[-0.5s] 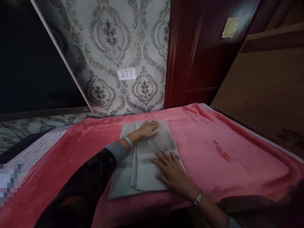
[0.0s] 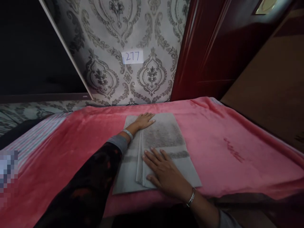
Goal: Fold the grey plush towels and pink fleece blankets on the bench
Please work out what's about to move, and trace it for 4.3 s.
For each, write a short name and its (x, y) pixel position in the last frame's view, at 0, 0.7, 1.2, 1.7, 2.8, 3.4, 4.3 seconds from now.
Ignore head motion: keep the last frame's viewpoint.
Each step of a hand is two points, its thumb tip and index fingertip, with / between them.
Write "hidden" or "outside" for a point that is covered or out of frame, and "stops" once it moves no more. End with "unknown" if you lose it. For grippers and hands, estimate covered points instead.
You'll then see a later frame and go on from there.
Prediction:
left hand: (155, 121)/(154, 114) (158, 143)/(160, 131) (155, 166)/(158, 149) (150, 185)/(151, 166) (157, 171)/(159, 158) (147, 177)/(147, 161) (123, 154)/(122, 161)
right hand: (147, 178)/(141, 158) (152, 190)/(144, 171) (201, 187)/(197, 166) (192, 173)/(188, 157) (171, 161)/(172, 145) (181, 167)/(182, 152) (185, 148)/(184, 148)

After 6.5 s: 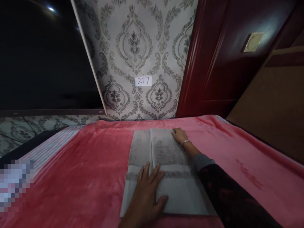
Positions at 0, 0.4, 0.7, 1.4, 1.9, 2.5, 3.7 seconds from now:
left hand: (166, 198)/(164, 172) (163, 199)/(164, 175) (163, 197)/(164, 176) (152, 172)/(156, 167) (161, 140)/(157, 132) (163, 142)/(160, 135) (129, 212)/(131, 187)
right hand: (172, 132)/(172, 130) (174, 131)/(174, 131) (162, 138)/(163, 131) (153, 179)/(150, 162) (153, 188)/(149, 167) (154, 210)/(151, 183) (218, 194)/(207, 180)

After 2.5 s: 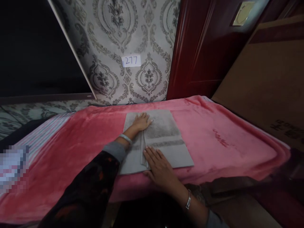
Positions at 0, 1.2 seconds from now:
left hand: (152, 121)/(149, 116) (124, 173)/(125, 157)
right hand: (145, 171)/(142, 152) (193, 152)/(186, 146)

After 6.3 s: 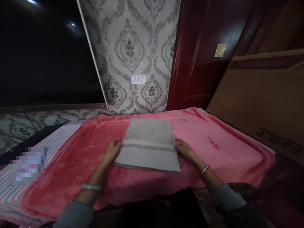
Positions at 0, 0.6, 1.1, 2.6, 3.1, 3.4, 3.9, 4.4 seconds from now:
left hand: (125, 143)/(125, 139) (146, 162)/(150, 149) (146, 164)/(150, 149) (134, 162)/(137, 151) (164, 179)/(173, 161) (164, 176)/(173, 161) (152, 163)/(154, 153) (147, 170)/(152, 161)
right hand: (173, 146)/(171, 139) (145, 135)/(142, 129) (150, 125)/(149, 121) (148, 139)/(145, 133) (158, 133)/(155, 127) (163, 126)/(162, 123) (146, 138)/(143, 132) (148, 126)/(147, 122)

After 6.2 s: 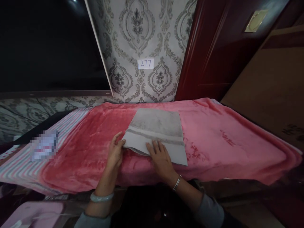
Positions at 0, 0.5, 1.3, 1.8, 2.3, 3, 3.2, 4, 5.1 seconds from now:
grey plush towel: (156, 132) (156, 134) (158, 137) (158, 137) (158, 138) (158, 138) (158, 137) (158, 137) (154, 139)
left hand: (126, 140)/(122, 133) (126, 145)/(124, 138) (121, 156)/(122, 150) (125, 155)/(120, 153) (121, 162)/(122, 163) (120, 162)/(123, 156) (120, 161)/(124, 157) (117, 161)/(121, 159) (115, 163)/(119, 159)
right hand: (152, 155)/(147, 143) (157, 154)/(149, 147) (154, 153)/(149, 156) (153, 152)/(150, 157) (153, 154)/(148, 155) (152, 157)/(148, 155) (153, 157)/(148, 155) (154, 161)/(148, 155) (152, 114)/(149, 113)

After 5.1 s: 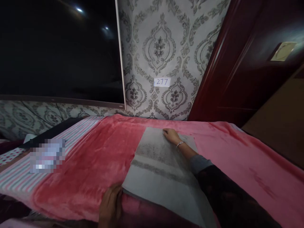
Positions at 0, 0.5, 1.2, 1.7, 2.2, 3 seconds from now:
grey plush towel: (165, 165) (165, 167) (167, 163) (167, 163) (167, 158) (167, 160)
right hand: (164, 133)/(161, 131) (158, 130)/(158, 131) (164, 147)/(163, 138) (213, 182)/(209, 170) (199, 177)/(194, 161) (193, 171)/(189, 158)

